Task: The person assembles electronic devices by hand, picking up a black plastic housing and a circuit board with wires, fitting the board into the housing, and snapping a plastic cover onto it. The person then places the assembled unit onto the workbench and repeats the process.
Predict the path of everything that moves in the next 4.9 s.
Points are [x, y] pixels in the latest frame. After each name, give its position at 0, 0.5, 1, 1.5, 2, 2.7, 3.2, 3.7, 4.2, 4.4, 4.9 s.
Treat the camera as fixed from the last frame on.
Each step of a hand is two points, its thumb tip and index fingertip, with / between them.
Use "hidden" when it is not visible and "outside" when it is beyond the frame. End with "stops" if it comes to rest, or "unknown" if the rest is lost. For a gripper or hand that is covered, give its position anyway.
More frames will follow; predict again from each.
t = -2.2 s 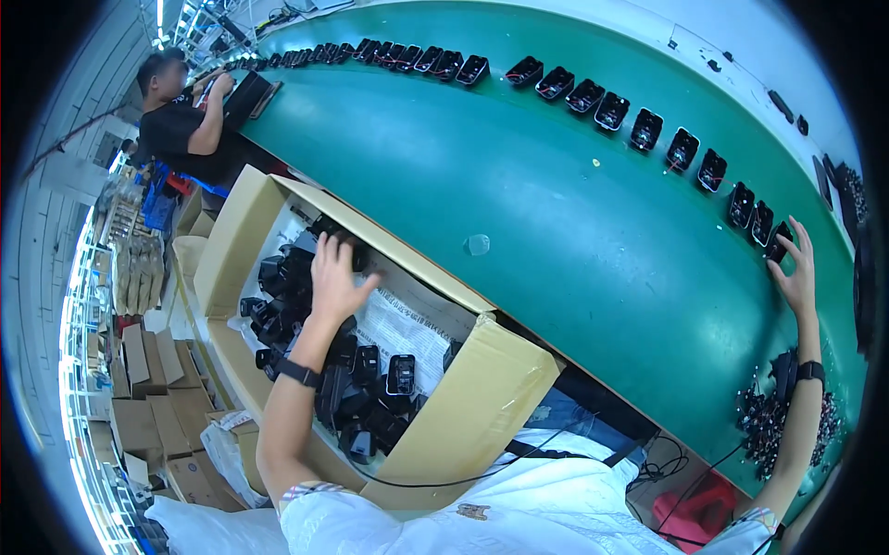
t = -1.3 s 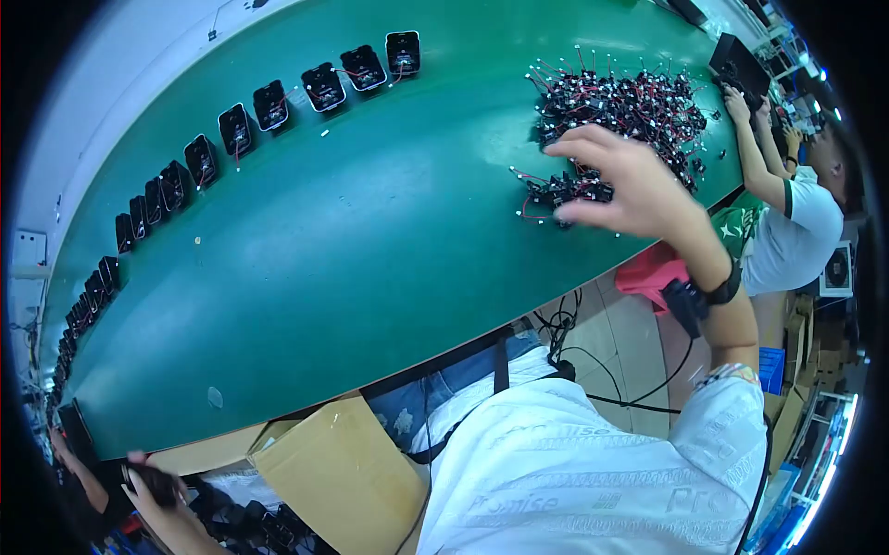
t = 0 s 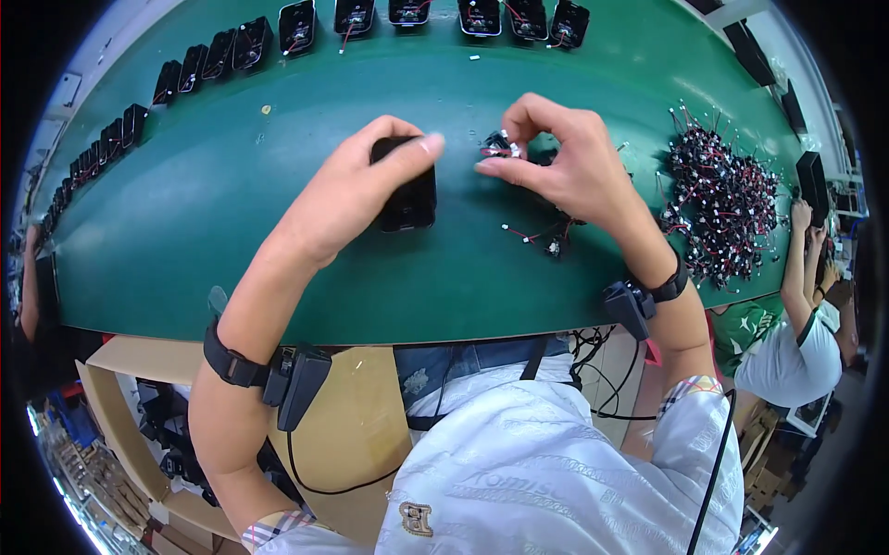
black plastic housing: [404, 185] [412, 189] [430, 203] [437, 191] [456, 182] [494, 219] [470, 214] [465, 215] [475, 156] [476, 151] [479, 160]
small circuit board with wires: [499, 146] [456, 157] [464, 163] [474, 178] [495, 170] [504, 186] hidden hidden hidden hidden hidden
left hand: [441, 140]/[430, 151] [466, 173]/[456, 179] [480, 175]/[458, 195] [430, 116]/[470, 146] [440, 126]/[478, 121] [478, 154]/[520, 155] [472, 144]/[497, 136] [482, 163]/[493, 184] [487, 196]/[470, 97] [460, 140]/[457, 95] [472, 134]/[458, 157]
right hand: [495, 166]/[508, 138] [493, 181]/[485, 147] [484, 168]/[481, 160] [501, 181]/[499, 168] [510, 169]/[526, 155] [508, 182]/[535, 173] [486, 204]/[499, 189] [489, 216]/[477, 168] [505, 176]/[477, 164] [544, 140]/[491, 148] [503, 193]/[481, 176]

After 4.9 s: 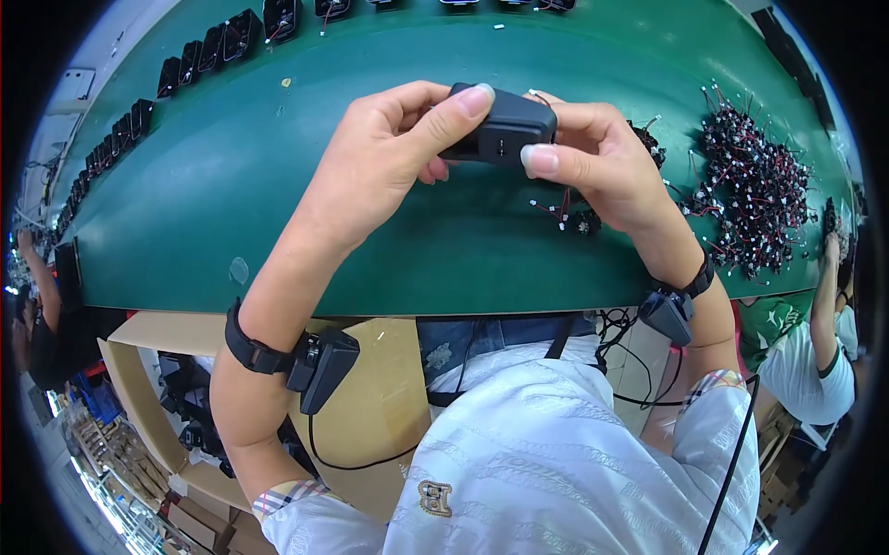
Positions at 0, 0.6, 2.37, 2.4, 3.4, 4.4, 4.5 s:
black plastic housing: [500, 126] [513, 158] [526, 55] [547, 22] outside stops
left hand: [490, 97]/[478, 125] [508, 135]/[449, 160] [478, 95]/[452, 82] [470, 96]/[442, 78] [203, 244]/[205, 237] [251, 408]/[227, 397] [246, 406]/[221, 397]
right hand: [526, 159]/[502, 143] [572, 173]/[521, 177] [571, 62]/[568, 11] [580, 44]/outside [624, 156]/[616, 141] [569, 120]/[564, 66] [576, 119]/[561, 73]

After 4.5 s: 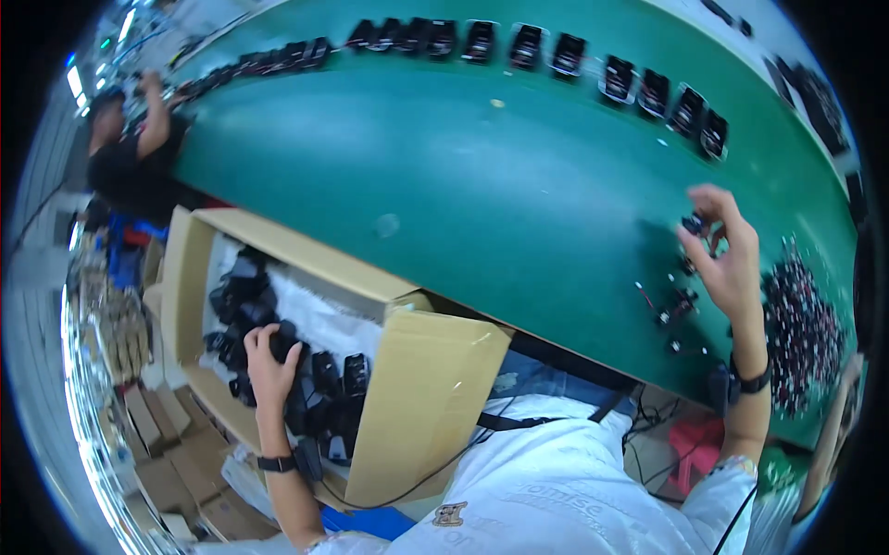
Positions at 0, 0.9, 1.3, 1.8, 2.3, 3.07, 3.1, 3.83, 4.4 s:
black plastic housing: [281, 343] [623, 167] [615, 165] [630, 173] [643, 186] [616, 208] [621, 208] [638, 214] [635, 195]
small circuit board with wires: [692, 225] [657, 217] [676, 187] hidden hidden [640, 224] [641, 223] [647, 234] hidden
left hand: [294, 349]/[275, 328] [634, 206]/[635, 147] [621, 133]/[624, 126] [650, 180]/[634, 154] [670, 170]/[662, 158] [613, 158]/[633, 168] [614, 157]/[632, 162] [624, 168]/[642, 161] [613, 155]/[611, 164]
right hand: [692, 233]/[695, 197] [672, 224]/[655, 203] [692, 185]/[686, 175] [670, 182]/[668, 164] [713, 178]/[706, 161] [652, 233]/[672, 231] [650, 232]/[671, 230] [652, 242]/[676, 256] [638, 252]/[656, 218]

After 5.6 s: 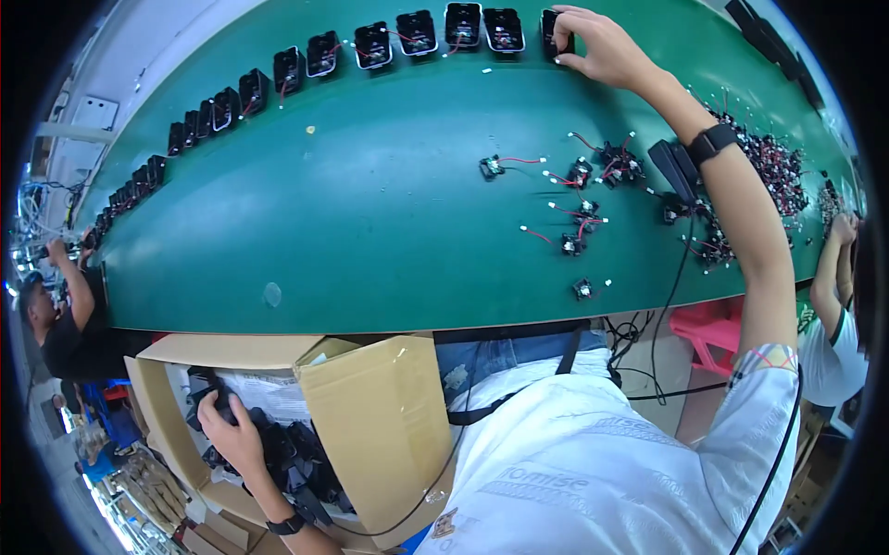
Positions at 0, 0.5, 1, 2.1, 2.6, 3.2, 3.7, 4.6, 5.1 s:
black plastic housing: [557, 33] [529, 30] stops
black plastic housing: [222, 407] [248, 416] [278, 322] [444, 187] [447, 196] [454, 197] [460, 196] [579, 33] [572, 36]
small circuit board with wires: [490, 168] [490, 168] [492, 155] [474, 182] [459, 223] hidden hidden hidden hidden
left hand: [231, 398]/[216, 392] [253, 414]/[243, 408] [263, 270]/[274, 275] [468, 208]/[428, 146] [478, 205]/[442, 127] [483, 201]/[437, 108] [496, 229]/[446, 92] [293, 429]/[265, 410] [293, 461]/[276, 428]
right hand: [567, 61]/[569, 45] [541, 141]/[533, 117] [496, 151]/[503, 142] [479, 170]/[491, 159] [470, 214]/[485, 195] [478, 243]/[470, 203] [499, 183]/[493, 194] [594, 61]/[584, 36] [591, 177]/[585, 156]

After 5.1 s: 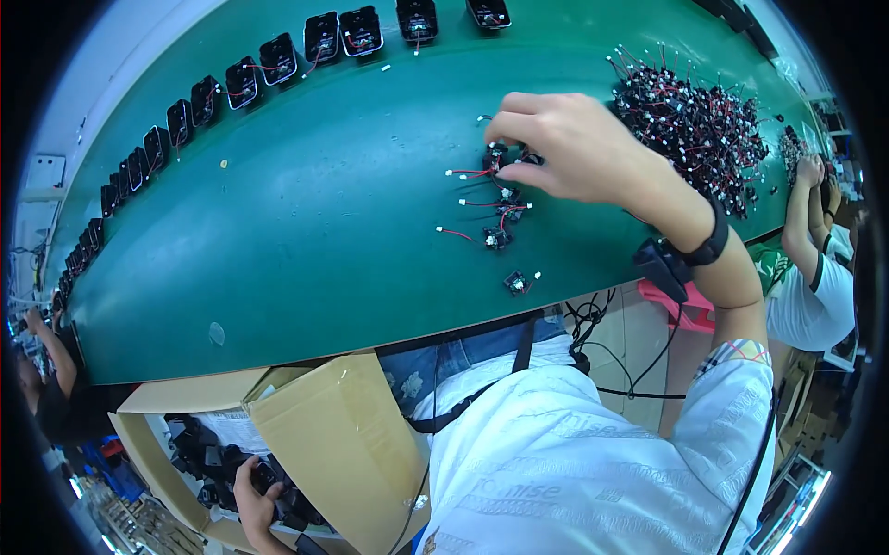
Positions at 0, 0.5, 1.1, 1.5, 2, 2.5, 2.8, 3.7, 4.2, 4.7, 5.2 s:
black plastic housing: [263, 479] [179, 369] [351, 219] [328, 201] [335, 202] [358, 174] [350, 167] [356, 169] [365, 174] [366, 173] [388, 203]
small circuit board with wires: [495, 157] [473, 111] [395, 157] [373, 172] [415, 161] [409, 187] [419, 158] [402, 198] [401, 194] hidden hidden
small circuit board with wires: hidden hidden [410, 155] [420, 131] [393, 96] stops
left hand: [280, 491]/[258, 462] [156, 361]/[160, 306] [374, 167]/[380, 148] [360, 188]/[342, 185] [351, 214]/[337, 155] [382, 225]/[334, 117] [378, 215]/[326, 121] [386, 218]/[330, 122] [393, 222]/[341, 121] [396, 230]/[345, 127] [429, 262]/[378, 149]
right hand: [513, 163]/[502, 140] [501, 112]/[477, 103] [403, 133]/[376, 124] [414, 121]/[397, 117] [392, 154]/[379, 139] [394, 179]/[374, 168] [403, 149]/[387, 137] [382, 189]/[392, 175] [369, 183]/[399, 172] [369, 183]/[405, 173] [427, 221]/[422, 200]

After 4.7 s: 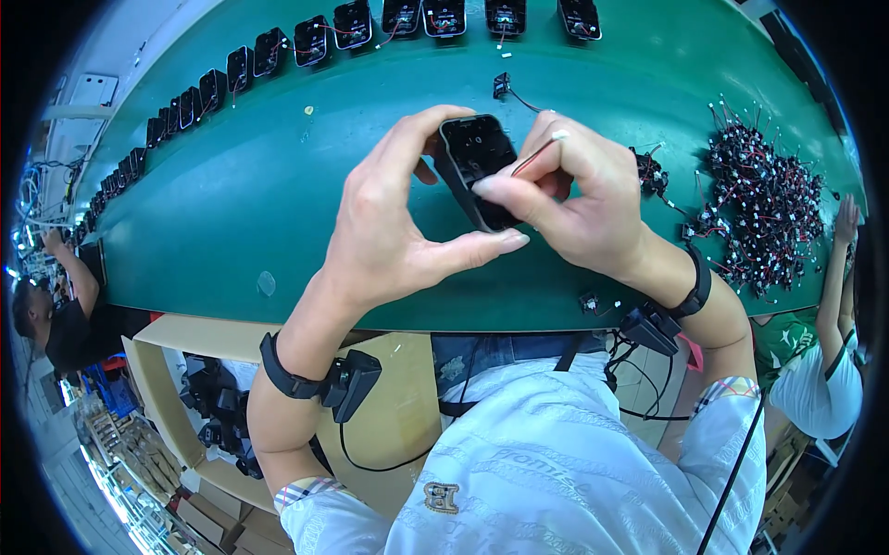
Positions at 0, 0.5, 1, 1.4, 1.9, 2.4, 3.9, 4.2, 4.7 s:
black plastic housing: [481, 172] [503, 207] [493, 188] [490, 178] [487, 206] [465, 205] [586, 22] [592, 15] [592, 15]
left hand: [497, 236]/[466, 117] [522, 274]/[498, 151] [528, 264]/[483, 134] [525, 253]/[472, 117] [538, 296]/[462, 101] [526, 246]/[430, 117] [441, 191]/[432, 131] [218, 339]/[209, 325] [284, 412]/[259, 403]
right hand: [484, 186]/[524, 185] [532, 236]/[531, 214] [540, 219]/[540, 208] [529, 194]/[537, 191] [538, 293]/[519, 232] [516, 225]/[508, 221] [601, 55]/[593, 35] [631, 54]/[618, 27] [523, 112]/[520, 108]

